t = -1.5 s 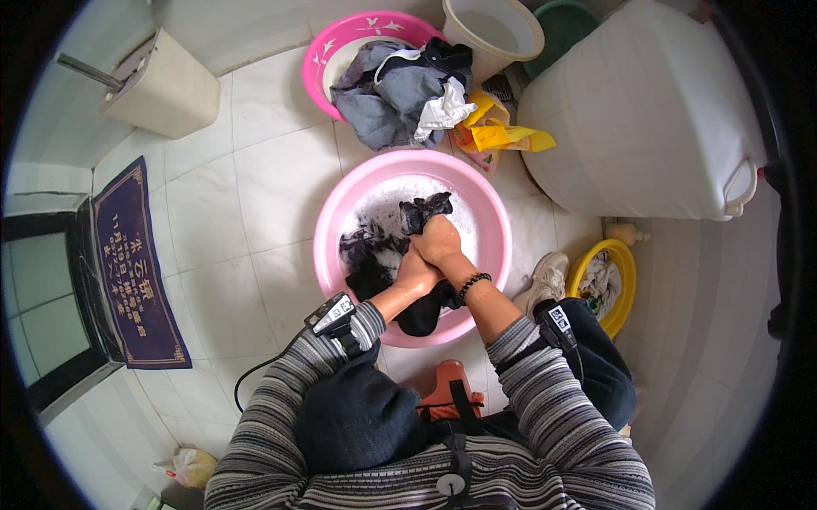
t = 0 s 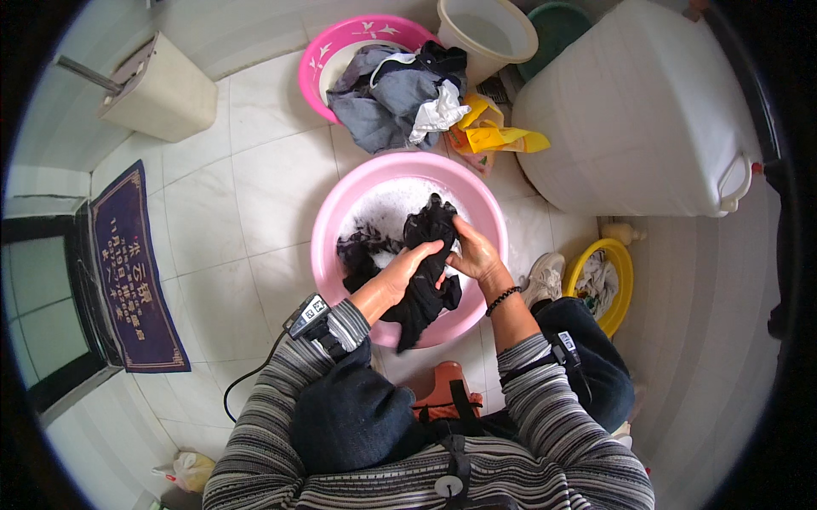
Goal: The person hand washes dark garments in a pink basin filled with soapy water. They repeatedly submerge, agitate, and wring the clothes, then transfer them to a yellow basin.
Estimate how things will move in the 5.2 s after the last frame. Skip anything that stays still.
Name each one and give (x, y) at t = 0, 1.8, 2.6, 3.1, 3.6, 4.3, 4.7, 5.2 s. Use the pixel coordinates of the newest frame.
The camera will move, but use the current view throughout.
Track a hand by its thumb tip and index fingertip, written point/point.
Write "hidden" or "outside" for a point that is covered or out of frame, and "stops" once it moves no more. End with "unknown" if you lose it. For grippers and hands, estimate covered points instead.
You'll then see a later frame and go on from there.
black garment: (425, 265) (439, 277) (441, 301) (434, 293) (429, 300) (431, 284) (440, 277) (439, 281)
left hand: (441, 244)/(447, 261) (435, 238)/(469, 256) (450, 255)/(481, 278) (440, 248)/(472, 270) (455, 280)/(454, 286) (453, 261)/(448, 266) (442, 242)/(457, 265) (445, 242)/(459, 264)
right hand: (456, 213)/(434, 215) (493, 229)/(449, 200) (464, 223)/(448, 243) (489, 230)/(463, 231) (414, 241)/(423, 242) (427, 224)/(430, 232) (498, 229)/(445, 213) (475, 222)/(446, 185)

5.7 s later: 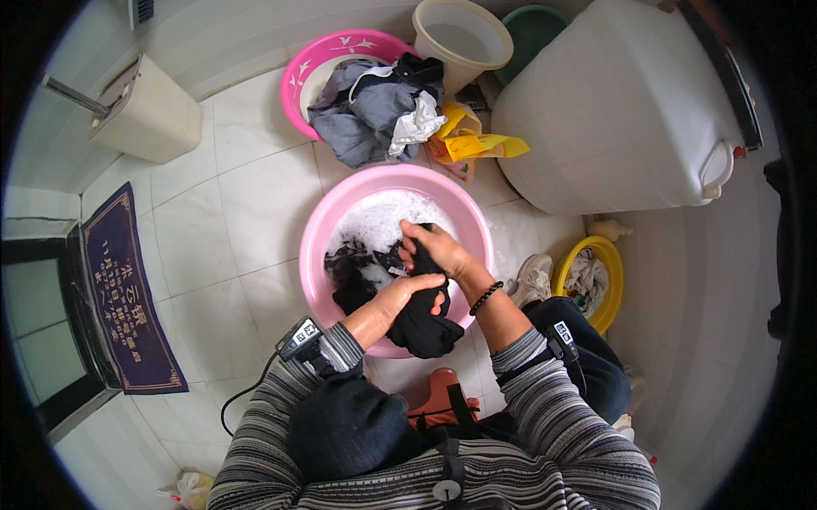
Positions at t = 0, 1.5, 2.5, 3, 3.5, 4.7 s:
black garment: (425, 297) (396, 228) (424, 277) (420, 259) (420, 302) (429, 268)
left hand: (439, 276)/(441, 294) (415, 198)/(411, 218) (398, 243)/(412, 243) (435, 278)/(410, 254) (402, 277)/(413, 271) (443, 305)/(448, 278)
right hand: (404, 224)/(413, 250) (459, 224)/(404, 224) (462, 299)/(461, 264) (443, 271)/(446, 260) (461, 346)/(458, 265) (460, 261)/(448, 278)

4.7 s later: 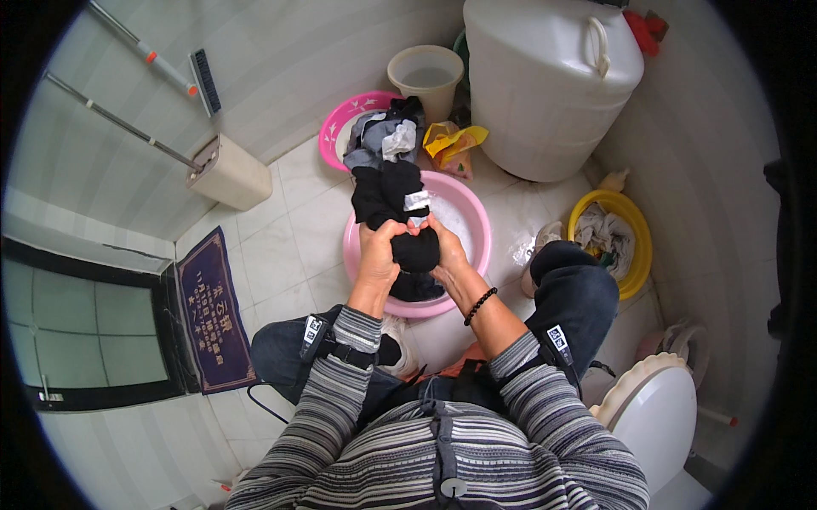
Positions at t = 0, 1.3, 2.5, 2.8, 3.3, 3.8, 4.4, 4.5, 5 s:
black garment: (397, 212) (422, 233) (422, 274) (420, 275) (405, 257) (448, 194) (596, 232) (607, 240) (610, 246)
left hand: (401, 227)/(404, 211) (417, 245)/(421, 219) (441, 266)/(440, 267) (435, 266)/(432, 260) (407, 231)/(407, 226) (432, 153)/(452, 150) (514, 181)/(523, 189) (502, 182)/(511, 188) (432, 208)/(435, 210)
right hand: (430, 213)/(423, 225) (414, 250)/(404, 254) (408, 203)/(411, 225) (406, 201)/(410, 222) (381, 211)/(403, 196) (444, 197)/(458, 147) (598, 231)/(610, 222) (609, 238)/(623, 234) (591, 255)/(595, 251)

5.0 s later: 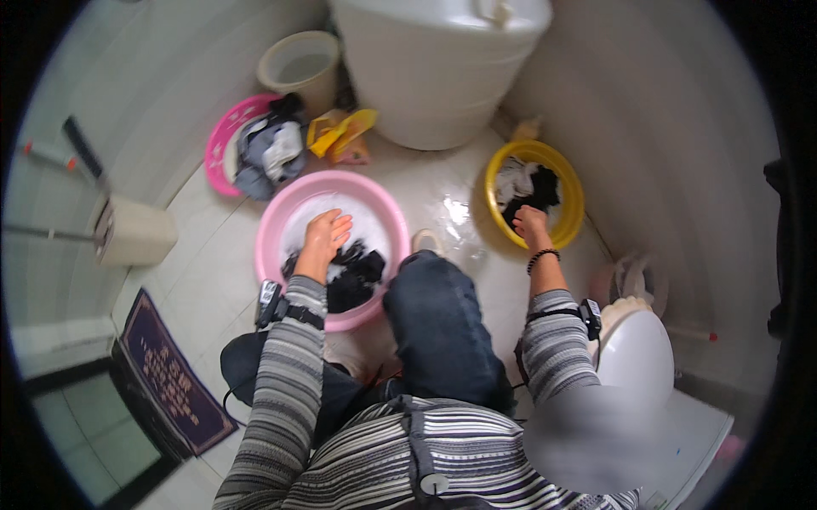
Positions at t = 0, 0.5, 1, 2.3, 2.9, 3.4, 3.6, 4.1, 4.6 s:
black garment: (345, 277) (345, 277) (342, 279) (337, 259) (347, 264) (354, 278) (334, 258) (315, 242) (337, 254)
left hand: (335, 209)/(339, 210) (307, 275)/(298, 276) (346, 288)/(299, 276) (319, 247)/(322, 260) (350, 281)/(331, 266) (326, 249)/(324, 258) (298, 234)/(301, 249) (278, 253)/(288, 254) (297, 264)/(307, 277)
right hand: (516, 209)/(519, 204) (393, 231)/(385, 211) (377, 279)/(341, 255) (335, 243)/(343, 243) (361, 257)/(346, 243) (357, 236)/(359, 236) (329, 223)/(339, 222) (330, 236)/(339, 231) (350, 225)/(361, 215)

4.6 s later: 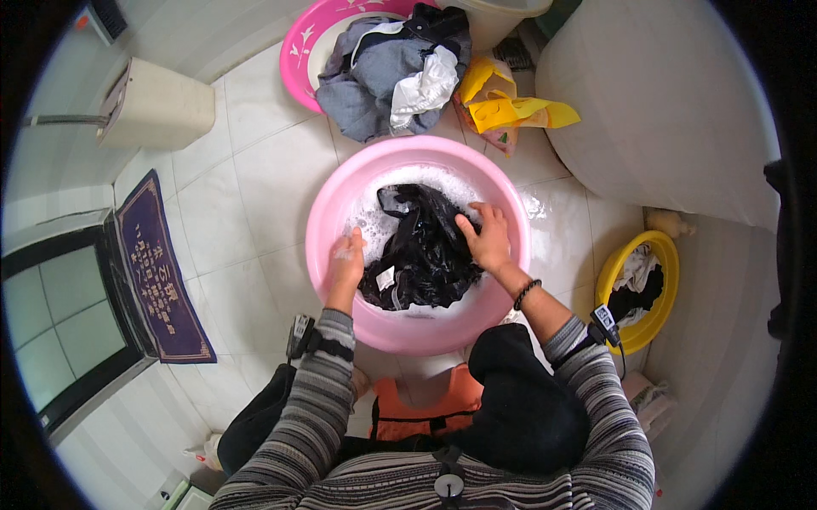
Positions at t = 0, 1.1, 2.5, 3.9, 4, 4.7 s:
black garment: (423, 249) (419, 270) (420, 275) (425, 252) (425, 249) (413, 232)
left hand: (362, 231)/(364, 243) (387, 237)/(380, 235) (404, 251)/(394, 259) (362, 239)/(369, 239) (369, 244)/(372, 243) (361, 239)/(375, 226)
right hand: (454, 221)/(469, 210) (419, 328)/(439, 317) (438, 253)/(453, 242) (458, 205)/(439, 222) (464, 200)/(442, 217) (443, 239)/(443, 234)

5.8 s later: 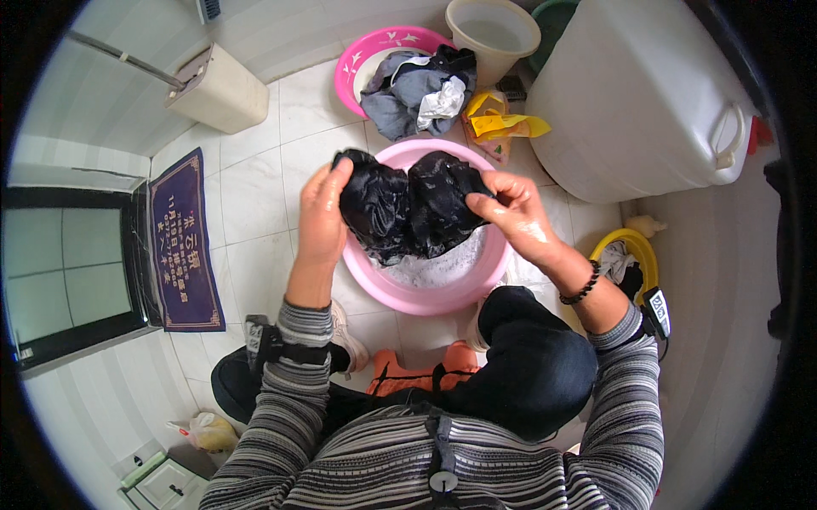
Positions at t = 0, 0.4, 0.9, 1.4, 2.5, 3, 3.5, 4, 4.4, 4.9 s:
black garment: (411, 207) (421, 227) (419, 245) (421, 236) (428, 260) (431, 244) (427, 252) (430, 269) (435, 228) (424, 238)
left hand: (339, 166)/(361, 165) (388, 223)/(368, 208) (418, 261)/(406, 222) (405, 219)/(395, 216) (408, 238)/(405, 229) (405, 188)/(406, 204) (423, 263)/(416, 246) (412, 243)/(411, 243) (408, 190)/(409, 201) (435, 272)/(413, 239)
right hand: (472, 204)/(493, 216) (457, 233)/(467, 202) (447, 252)/(444, 231) (448, 217)/(450, 214) (454, 235)/(447, 228) (439, 195)/(453, 199) (450, 270)/(444, 243) (451, 244)/(450, 247) (451, 185)/(449, 201) (440, 272)/(443, 228)

